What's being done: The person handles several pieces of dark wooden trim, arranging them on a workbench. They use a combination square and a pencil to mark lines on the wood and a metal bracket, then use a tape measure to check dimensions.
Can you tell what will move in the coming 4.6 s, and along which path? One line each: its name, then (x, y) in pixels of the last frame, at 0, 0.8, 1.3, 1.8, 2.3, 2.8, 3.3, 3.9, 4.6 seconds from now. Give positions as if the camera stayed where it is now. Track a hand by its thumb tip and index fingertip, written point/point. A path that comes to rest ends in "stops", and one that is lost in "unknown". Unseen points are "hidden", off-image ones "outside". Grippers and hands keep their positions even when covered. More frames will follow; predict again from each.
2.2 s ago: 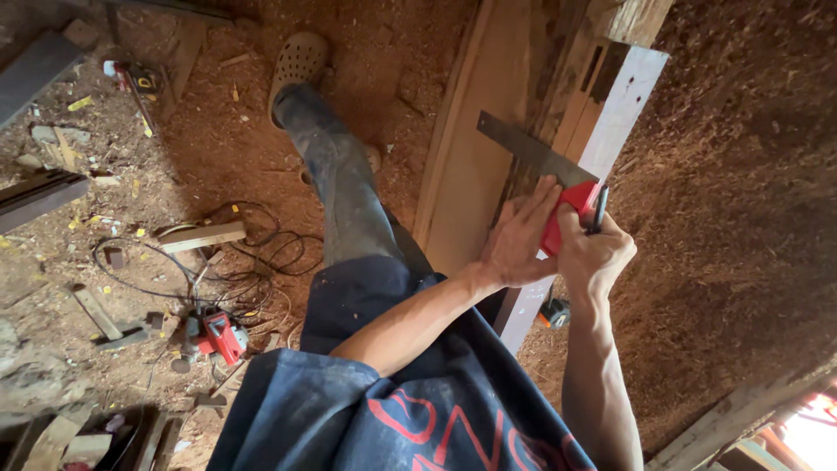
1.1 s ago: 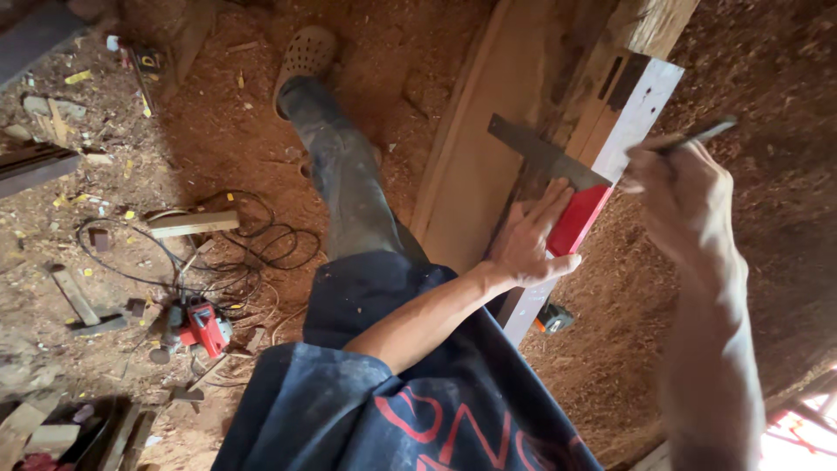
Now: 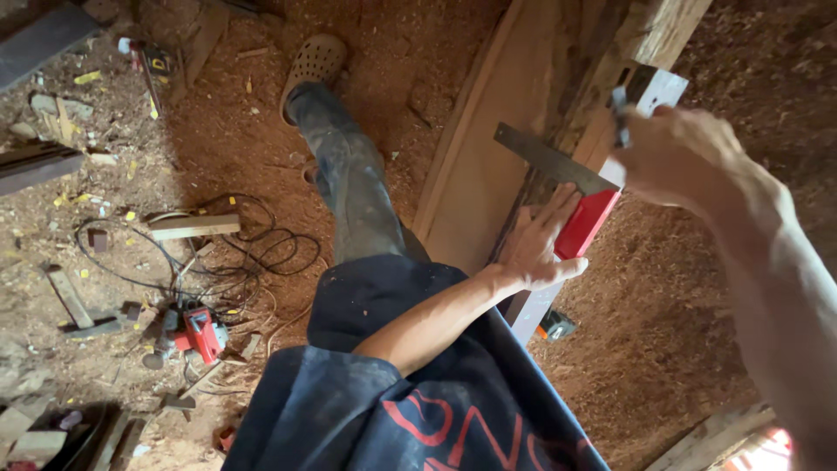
try square with red handle: (578, 177) (582, 174) (584, 172) (584, 170) (575, 170) (584, 174) (602, 146) stops
dark gray pencil: (620, 120) (635, 182) (639, 183) (709, 133) (580, 122) (625, 104) (666, 151) (668, 148) (672, 131)
left hand: (582, 270)/(575, 194) (586, 257)/(576, 191) (588, 252)/(574, 188) (593, 249)/(579, 188) (595, 249)/(579, 190) (593, 250)/(576, 190) (604, 222)/(591, 160) stops
right hand: (629, 152)/(628, 124) (598, 210)/(614, 218) (600, 208)/(612, 215) (678, 145)/(665, 152) (582, 145)/(588, 124) (620, 134)/(628, 135) (616, 181)/(636, 188) (621, 171)/(638, 183) (659, 150)/(652, 166)

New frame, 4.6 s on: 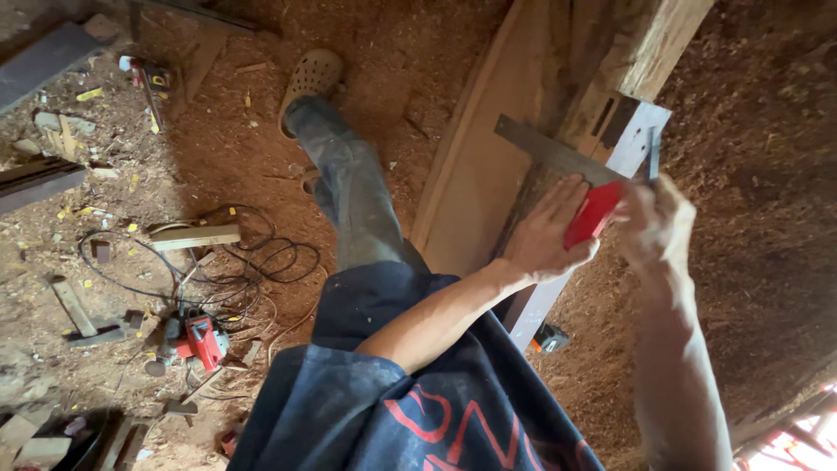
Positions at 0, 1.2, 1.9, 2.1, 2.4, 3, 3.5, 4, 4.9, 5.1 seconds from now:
dark gray pencil: (654, 160) (615, 110) (657, 170) (654, 171) (651, 170) (646, 170) (644, 169) (645, 172) (665, 131) (600, 114)
right hand: (641, 178)/(635, 193) (610, 132)/(629, 153) (605, 195)/(625, 200) (607, 192)/(627, 201) (610, 193)/(627, 203) (608, 191)/(624, 205) (607, 191)/(623, 202) (609, 193)/(623, 203) (646, 125)/(636, 135) (602, 140)/(601, 147)

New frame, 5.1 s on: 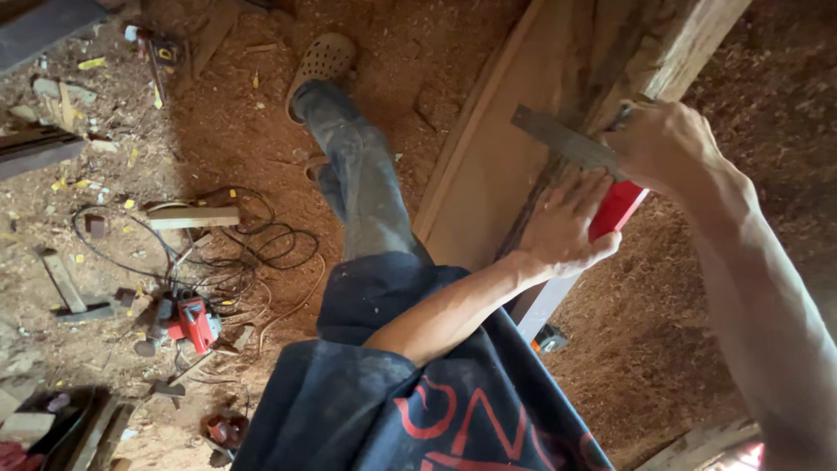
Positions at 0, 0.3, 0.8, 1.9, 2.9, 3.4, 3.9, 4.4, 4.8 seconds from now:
try square with red handle: (602, 158) (600, 155) (609, 162) (406, 361) outside stops
dark gray pencil: (620, 118) (611, 106) (678, 113) (334, 406) (334, 435) (336, 441) (378, 463) (386, 469) (381, 454)
left hand: (618, 239)/(603, 177) (618, 237)/(601, 176) (617, 236)/(602, 176) (401, 367)/(400, 355) outside outside stops
right hand: (620, 144)/(619, 150) (624, 140)/(632, 138) (681, 141)/(684, 148) (328, 407)/(324, 402) (344, 437)/(345, 428) (350, 442)/(350, 435) (391, 466)/(389, 460) outside/(398, 467) (395, 458)/(393, 452)

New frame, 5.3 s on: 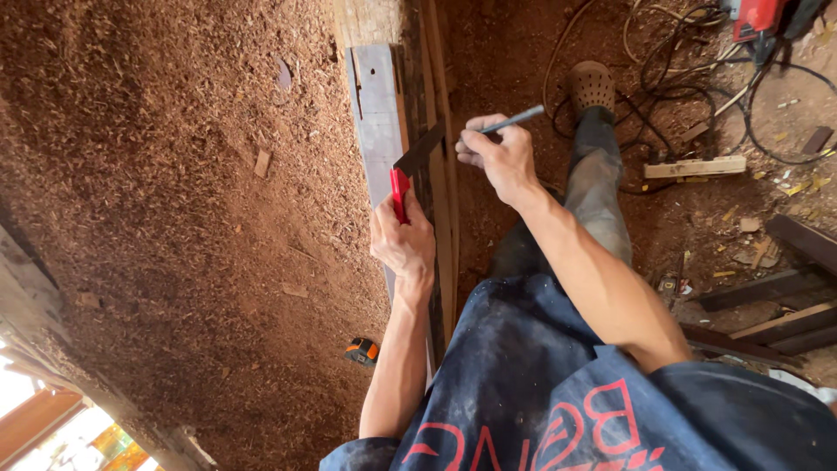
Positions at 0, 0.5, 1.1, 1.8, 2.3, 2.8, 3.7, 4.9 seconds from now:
try square with red handle: (408, 162) (408, 165) (409, 167) (409, 167) (406, 137) (407, 137) (409, 139) (408, 129)
dark gray pencil: (502, 124) (492, 130) (472, 126) (459, 115) (505, 105) (498, 101) (460, 87) (483, 74)
left hand: (407, 191)/(396, 197) (407, 191)/(397, 194) (408, 190)/(397, 195) (408, 191)/(398, 194) (403, 163)/(392, 167) (403, 164)/(392, 164) (403, 163)/(392, 161) (403, 153)/(390, 156)
right hand: (468, 134)/(469, 129) (459, 137)/(463, 135) (442, 137)/(446, 132) (427, 140)/(433, 135) (469, 118)/(477, 113) (465, 114)/(470, 110) (429, 101)/(434, 96) (446, 92)/(453, 88)

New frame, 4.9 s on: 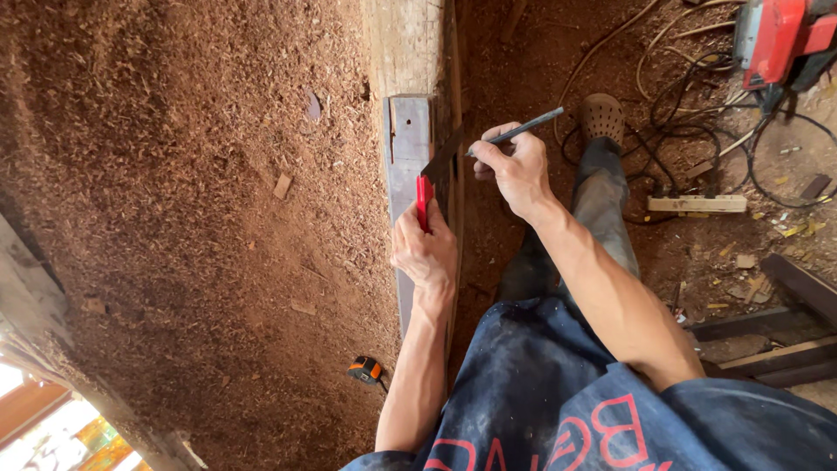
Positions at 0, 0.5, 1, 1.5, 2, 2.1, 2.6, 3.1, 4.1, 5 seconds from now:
try square with red handle: (432, 169) (431, 168) (429, 170) (437, 184) (392, 144) (330, 173) (279, 289) stops
dark gray pencil: (514, 131) (506, 133) (494, 122) (511, 144) (462, 77) (381, 105) (312, 262) (385, 466) (383, 470) (307, 411)
long dark wooden board: (412, 277) (412, 277) (412, 277) (412, 277) (412, 277) (412, 277) (412, 277) (412, 277) (412, 277) (423, 357)
left hand: (431, 200)/(418, 203) (430, 198)/(417, 205) (429, 198)/(417, 204) (441, 210)/(429, 215) (443, 332)/(405, 333) (436, 353)/(391, 356) (428, 397)/(400, 396) (422, 394)/(408, 392) (419, 398)/(406, 399) (408, 389)/(384, 398)
right hand: (477, 145)/(483, 140) (471, 143)/(475, 140) (460, 134)/(464, 131) (494, 162)/(485, 174) (462, 115)/(478, 142) (395, 132)/(424, 143) (333, 265)/(345, 252) outside outside (320, 418)/(316, 411)

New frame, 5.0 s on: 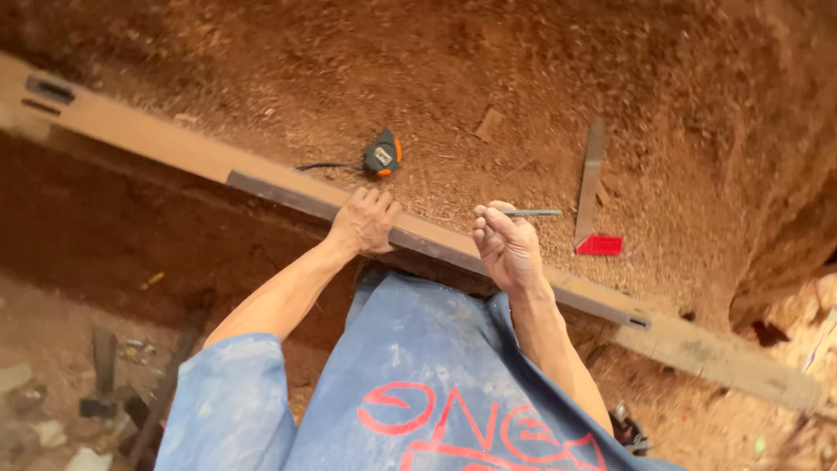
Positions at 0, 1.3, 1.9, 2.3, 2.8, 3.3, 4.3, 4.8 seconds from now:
dark gray pencil: (518, 213) (501, 208) (492, 213) (499, 214) (501, 216) (465, 211) (257, 180) (423, 174)
long dark wooden board: (360, 220) (398, 240) stops
left hand: (392, 240)/(392, 211) (445, 240)/(434, 217) (441, 235)/(437, 227) (443, 233)/(440, 230) (446, 233)/(444, 230) (397, 232)/(382, 226) (363, 224)/(327, 234) (361, 224)/(324, 233)
right hand: (494, 213)/(495, 205) (476, 207)/(468, 211) (458, 220)/(451, 222) (458, 222)/(457, 223) (461, 223)/(459, 225) (415, 222)/(420, 221) (233, 193)/(238, 188) (391, 190)/(395, 188)

